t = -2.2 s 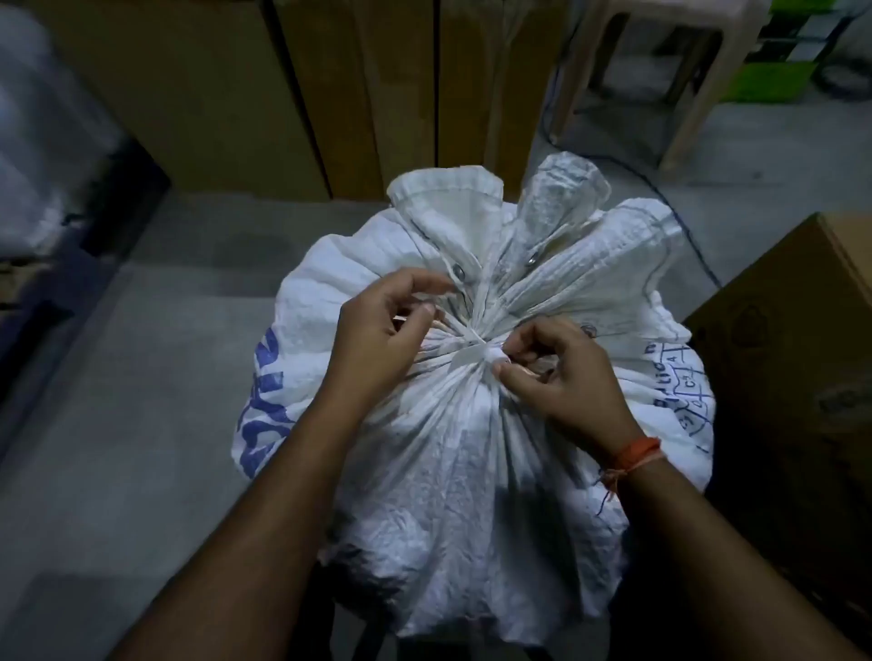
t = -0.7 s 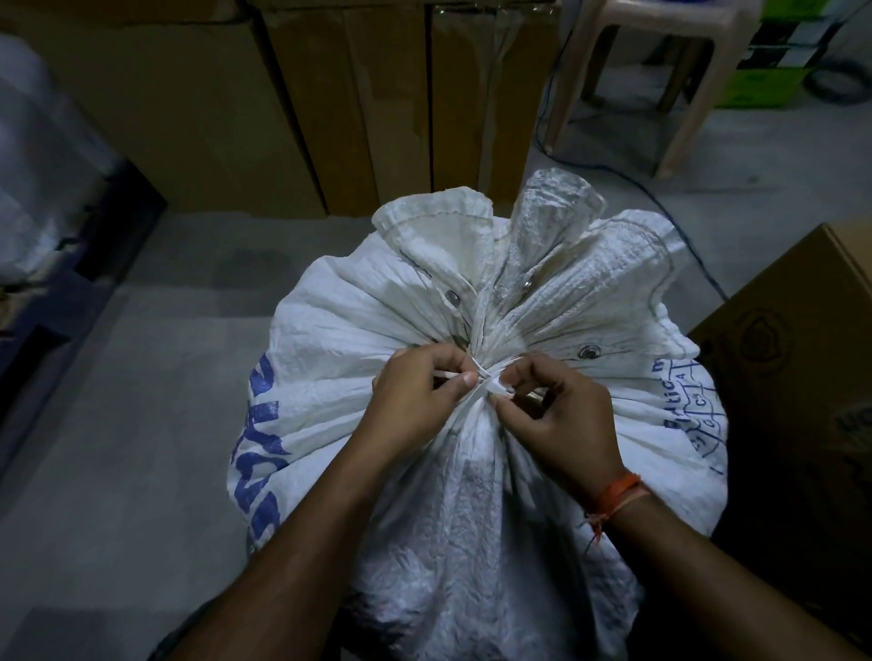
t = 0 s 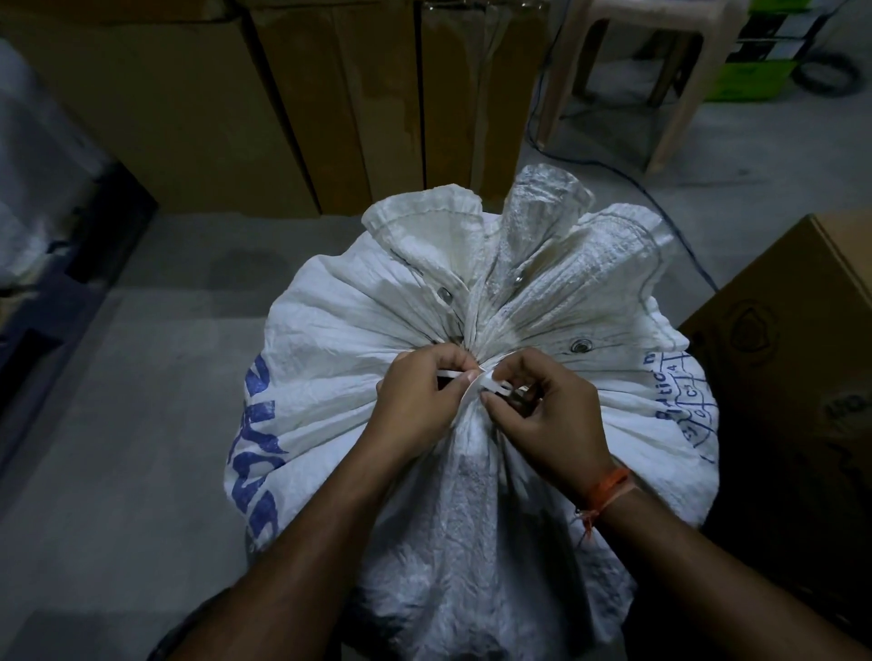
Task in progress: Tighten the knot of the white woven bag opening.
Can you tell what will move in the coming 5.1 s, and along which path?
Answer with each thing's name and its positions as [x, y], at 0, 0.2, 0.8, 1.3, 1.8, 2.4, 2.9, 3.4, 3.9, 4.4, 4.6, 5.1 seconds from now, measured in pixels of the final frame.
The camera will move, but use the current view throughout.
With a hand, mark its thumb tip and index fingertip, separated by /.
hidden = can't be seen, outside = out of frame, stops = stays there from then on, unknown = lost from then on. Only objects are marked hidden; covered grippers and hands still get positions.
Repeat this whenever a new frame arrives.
left hand: [477, 368]/[482, 367] [477, 372]/[479, 373] [464, 381]/[470, 378] [471, 382]/[476, 382] [469, 379]/[478, 383] [461, 375]/[468, 375] [470, 376]/[477, 377] [468, 371]/[471, 372] [470, 376]/[473, 379] [463, 374]/[470, 375] [462, 373]/[469, 374] [471, 378]/[475, 381]

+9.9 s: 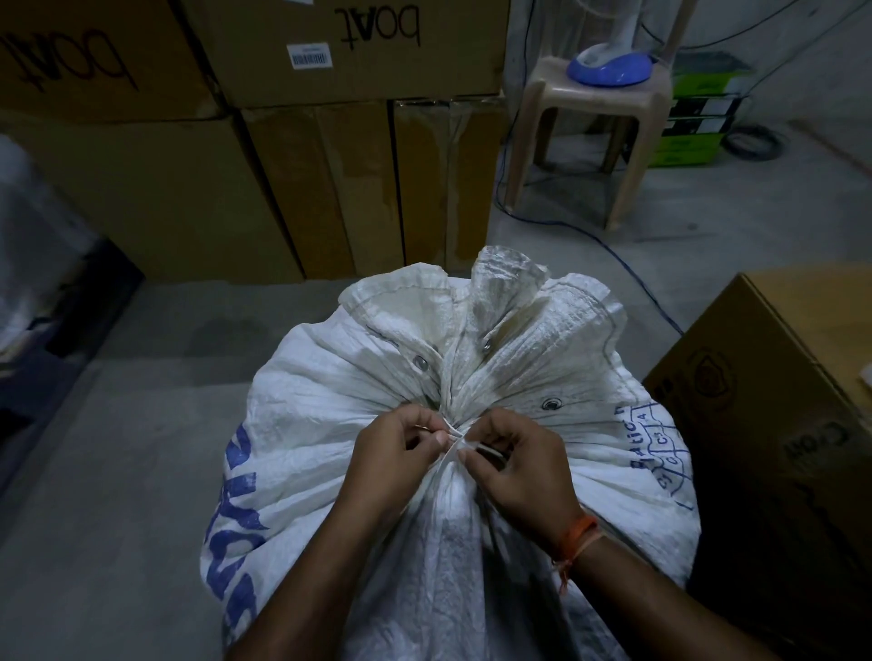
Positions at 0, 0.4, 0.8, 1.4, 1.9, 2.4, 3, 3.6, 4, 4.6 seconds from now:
left hand: [447, 434]/[447, 436] [450, 438]/[453, 439] [447, 437]/[450, 440] [465, 445]/[456, 438] [457, 438]/[455, 436] [455, 437]/[455, 429] [451, 443]/[462, 427] [464, 449]/[462, 429] [472, 451]/[458, 433] [474, 451]/[457, 433]
right hand: [463, 449]/[475, 449] [463, 449]/[475, 449] [464, 449]/[476, 449] [461, 445]/[478, 444] [471, 452]/[488, 461] [499, 517]/[492, 505] [485, 472]/[498, 459] [478, 456]/[484, 460] stops

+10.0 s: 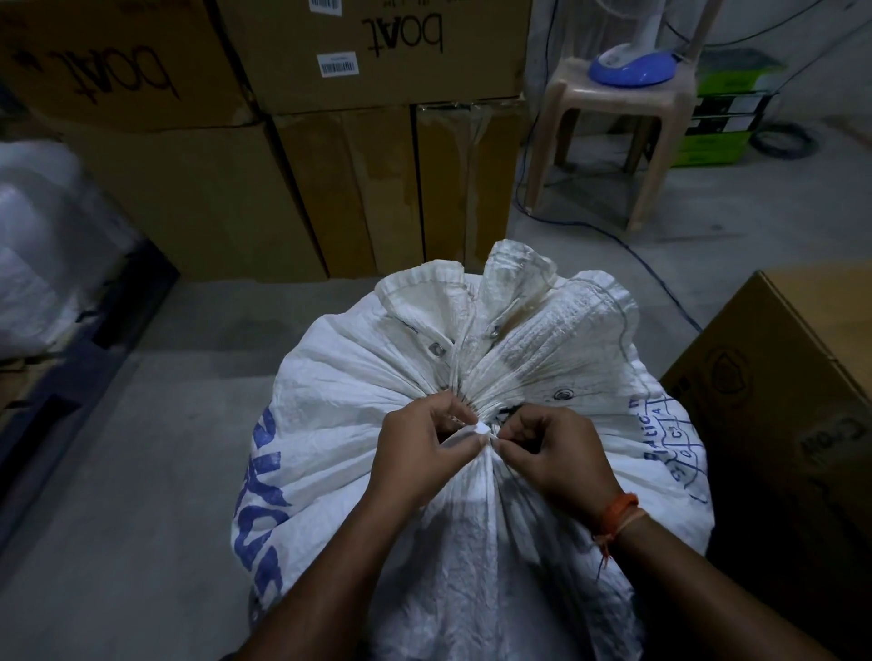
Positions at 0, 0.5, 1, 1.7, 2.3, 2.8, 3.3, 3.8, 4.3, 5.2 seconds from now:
left hand: [489, 436]/[474, 423] [489, 437]/[474, 425] [489, 433]/[470, 420] [476, 436]/[469, 432] stops

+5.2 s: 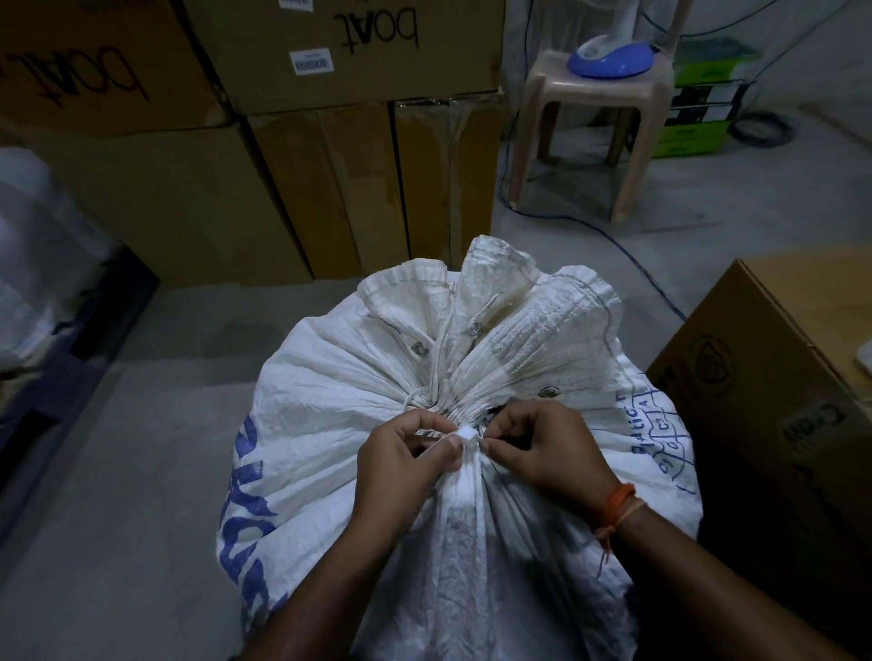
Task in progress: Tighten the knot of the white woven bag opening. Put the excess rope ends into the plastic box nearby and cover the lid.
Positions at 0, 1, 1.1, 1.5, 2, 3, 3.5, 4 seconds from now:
white plastic zip tie: [467, 432] [464, 435] [467, 435] [464, 439] [544, 473] [711, 495] [697, 484] [738, 448]
left hand: [457, 441]/[454, 436] [441, 430]/[442, 420] [432, 427]/[438, 416] [432, 432]/[432, 433] [433, 478]/[422, 451] [560, 487]/[604, 476] [584, 515]/[600, 505] [615, 493]/[624, 486]
right hand: [483, 446]/[493, 446] [471, 442]/[477, 430] [473, 443]/[478, 428] [483, 448]/[481, 435] [561, 497]/[551, 491] [724, 660]/[734, 646] [724, 603]/[721, 584] [786, 593]/[799, 573]

